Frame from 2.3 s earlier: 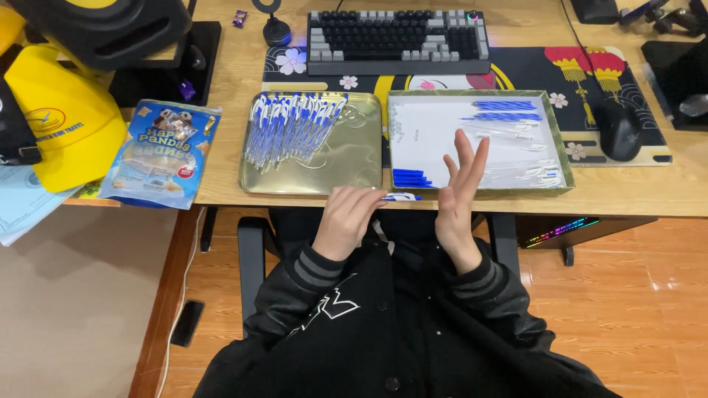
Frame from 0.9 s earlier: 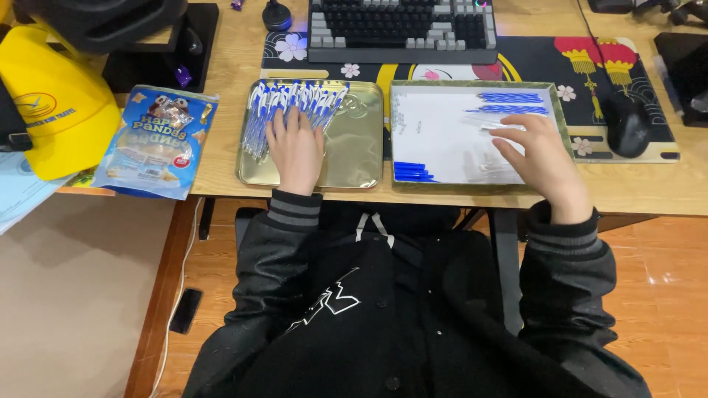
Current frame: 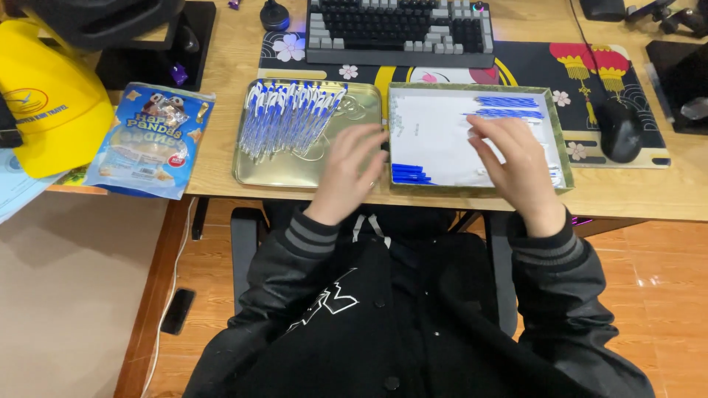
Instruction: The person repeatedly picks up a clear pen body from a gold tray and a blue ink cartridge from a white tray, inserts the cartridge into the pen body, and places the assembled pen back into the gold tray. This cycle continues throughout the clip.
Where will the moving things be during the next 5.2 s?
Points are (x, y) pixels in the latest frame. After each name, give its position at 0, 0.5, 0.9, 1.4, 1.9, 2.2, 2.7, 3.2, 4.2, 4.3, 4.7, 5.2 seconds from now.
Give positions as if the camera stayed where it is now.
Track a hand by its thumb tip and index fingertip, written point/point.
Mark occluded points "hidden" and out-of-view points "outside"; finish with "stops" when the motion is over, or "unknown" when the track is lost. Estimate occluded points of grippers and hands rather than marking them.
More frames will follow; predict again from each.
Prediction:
clear pen body with white clip: (469, 124) (373, 152) (348, 142) (331, 184) (400, 194) (398, 193) (395, 193) (376, 180) (358, 169) (358, 172) (378, 197) (378, 200)
thin blue ink cartridge: hidden hidden hidden hidden hidden hidden hidden hidden (498, 81) (503, 124) (461, 166) (433, 173)
left hand: (383, 155)/(388, 134) (368, 174)/(369, 158) (347, 163)/(340, 156) (360, 182)/(351, 176) (397, 195)/(402, 182) (395, 195)/(400, 183) (394, 196)/(399, 181) (379, 186)/(381, 167) (360, 179)/(365, 157) (359, 179)/(365, 155) (393, 197)/(397, 184) (393, 199)/(397, 189)
right hand: (471, 141)/(463, 122) (418, 139)/(412, 117) (426, 147)/(409, 136) (427, 146)/(432, 143) (414, 193)/(419, 185) (411, 194)/(414, 186) (406, 199)/(407, 191) (506, 116)/(502, 117) (500, 95)/(504, 76) (503, 98)/(492, 97) (434, 173)/(429, 172) (415, 180)/(415, 172)

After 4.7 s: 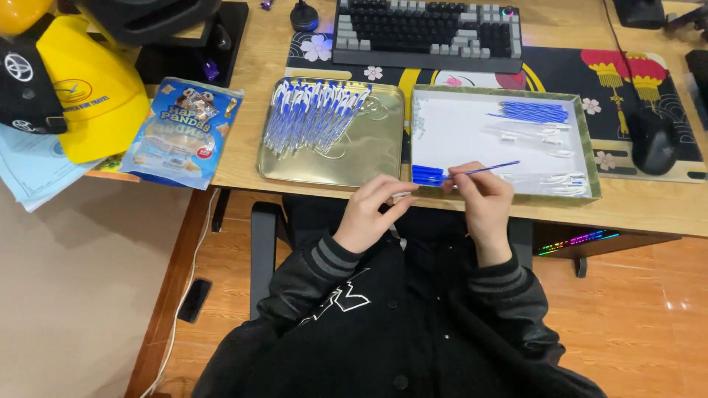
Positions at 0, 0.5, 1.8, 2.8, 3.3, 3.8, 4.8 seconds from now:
clear pen body with white clip: (398, 196) (398, 198) (377, 187) (401, 195) stops
thin blue ink cartridge: (485, 169) (455, 174) hidden hidden hidden hidden hidden
short blue pen plunger: hidden hidden (435, 170) (424, 188) (424, 189) (421, 188) (418, 191)
left hand: (414, 197)/(419, 184) (414, 198)/(418, 188) (391, 182)/(391, 171) (413, 194)/(418, 185) stops
right hand: (456, 175)/(451, 173) (437, 180)/(437, 172) (436, 170)/(435, 165) (422, 194)/(424, 186) (418, 193)/(419, 185) (433, 187)/(431, 181) (425, 192)/(423, 187)

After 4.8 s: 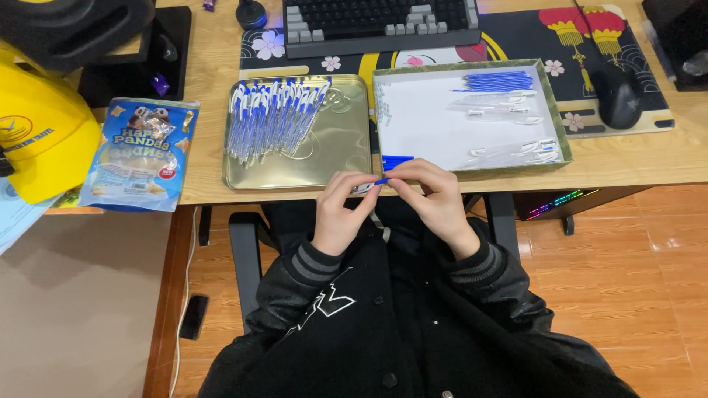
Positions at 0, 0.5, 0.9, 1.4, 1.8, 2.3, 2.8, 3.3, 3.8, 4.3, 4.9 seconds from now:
clear pen body with white clip: (363, 188) (364, 189) (372, 174) (378, 181) (386, 185) (238, 89) (253, 101) hidden hidden hidden hidden
left hand: (378, 186)/(378, 176) (381, 192)/(373, 169) (365, 182)/(367, 170) (373, 187)/(374, 170) (380, 191)/(382, 175) (239, 116)/(228, 91) (278, 117)/(278, 107) (347, 166)/(355, 157) stops
right hand: (390, 182)/(386, 176) (382, 187)/(379, 184) (393, 170)/(386, 160) (429, 161)/(420, 139) (403, 197)/(429, 131) (427, 161)/(455, 115) (444, 139)/(443, 137) (462, 159)/(460, 152) (471, 146)/(471, 142) (481, 142)/(480, 142) (502, 138)/(496, 129)

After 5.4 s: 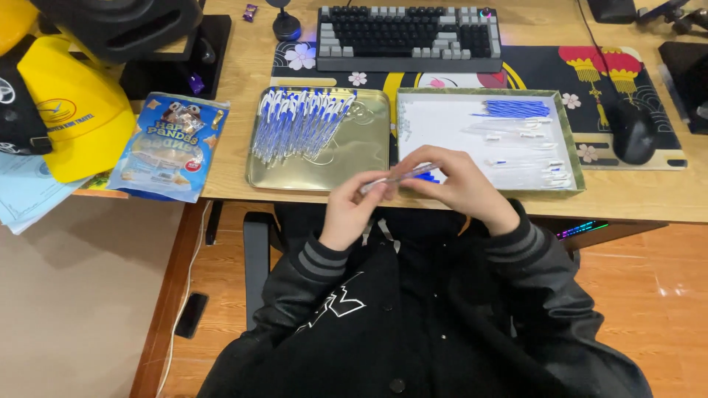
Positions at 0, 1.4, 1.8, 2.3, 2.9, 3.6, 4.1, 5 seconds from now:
clear pen body with white clip: (396, 178) (385, 201) (383, 198) (386, 199) (385, 199) (386, 199) (378, 198) (377, 202)
thin blue ink cartridge: hidden hidden hidden hidden hidden hidden (492, 125) (433, 177)
left hand: (385, 185)/(389, 171) (401, 202)/(402, 191) (398, 198)/(399, 188) (400, 200)/(401, 188) (399, 198)/(402, 189) (402, 200)/(404, 190) (393, 196)/(400, 186) (394, 199)/(400, 193)
right hand: (399, 185)/(398, 173) (408, 193)/(407, 187) (403, 194)/(402, 188) (406, 193)/(407, 185) (417, 187)/(414, 177) (517, 111)/(514, 112) (493, 131)/(487, 114) (432, 178)/(431, 164)

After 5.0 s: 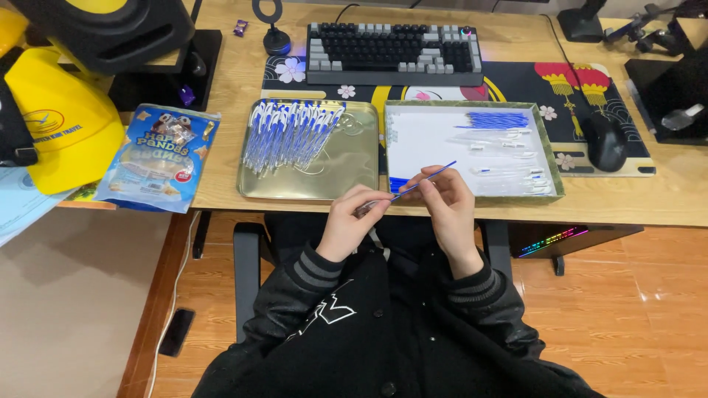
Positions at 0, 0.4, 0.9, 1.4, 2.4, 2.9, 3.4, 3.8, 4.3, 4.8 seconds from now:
clear pen body with white clip: (370, 206) (372, 205) (368, 204) (358, 198) (389, 176) (396, 186) (388, 185) (385, 188) (388, 194) (389, 195)
thin blue ink cartridge: (424, 180) (428, 180) (398, 191) hidden hidden hidden hidden hidden hidden hidden
short blue pen plunger: hidden hidden hidden (407, 180) (438, 160) (431, 177) (410, 180) (418, 189) (427, 190) (421, 190)
left hand: (386, 203)/(392, 197) (388, 202)/(394, 195) (384, 200)/(387, 193) (373, 193)/(378, 184) (391, 183)/(401, 168) (407, 186)/(410, 177) (402, 186)/(401, 178) (400, 187)/(401, 179) (404, 194)/(403, 184) (406, 194)/(406, 188)
right hand: (423, 181)/(421, 168) (427, 180)/(434, 164) (388, 204)/(384, 191) (408, 174)/(406, 175) (435, 164)/(440, 150) (420, 179)/(428, 171) (408, 193)/(403, 185) (410, 193)/(406, 183) (414, 192)/(407, 190) (408, 194)/(402, 185)

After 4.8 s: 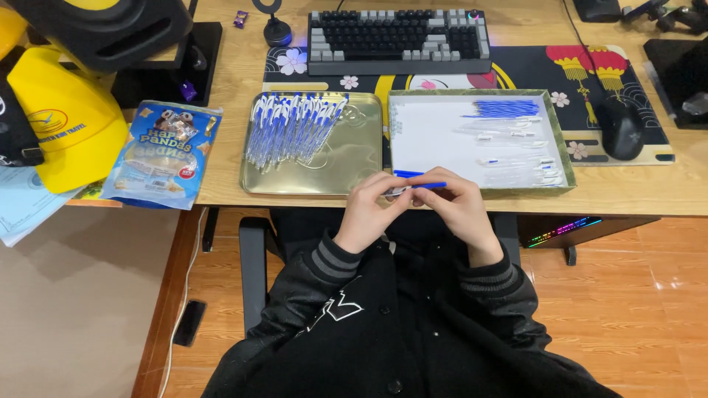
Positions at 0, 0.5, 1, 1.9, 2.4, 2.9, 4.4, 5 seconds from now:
clear pen body with white clip: (395, 191) (397, 190) (399, 191) (399, 183) (408, 182) (416, 190) (298, 114) hidden
left hand: (412, 190)/(413, 184) (411, 190)/(412, 181) (413, 191)/(414, 180) (406, 187)/(406, 177) (409, 187)/(411, 176) (416, 195)/(420, 187) (313, 125)/(311, 117) (345, 140)/(345, 135)
right hand: (415, 191)/(408, 181) (425, 185)/(422, 179) (419, 186)/(416, 181) (406, 192)/(410, 167) (455, 176)/(468, 129) (463, 185)/(475, 126) (439, 178)/(435, 176) (494, 142)/(496, 133)

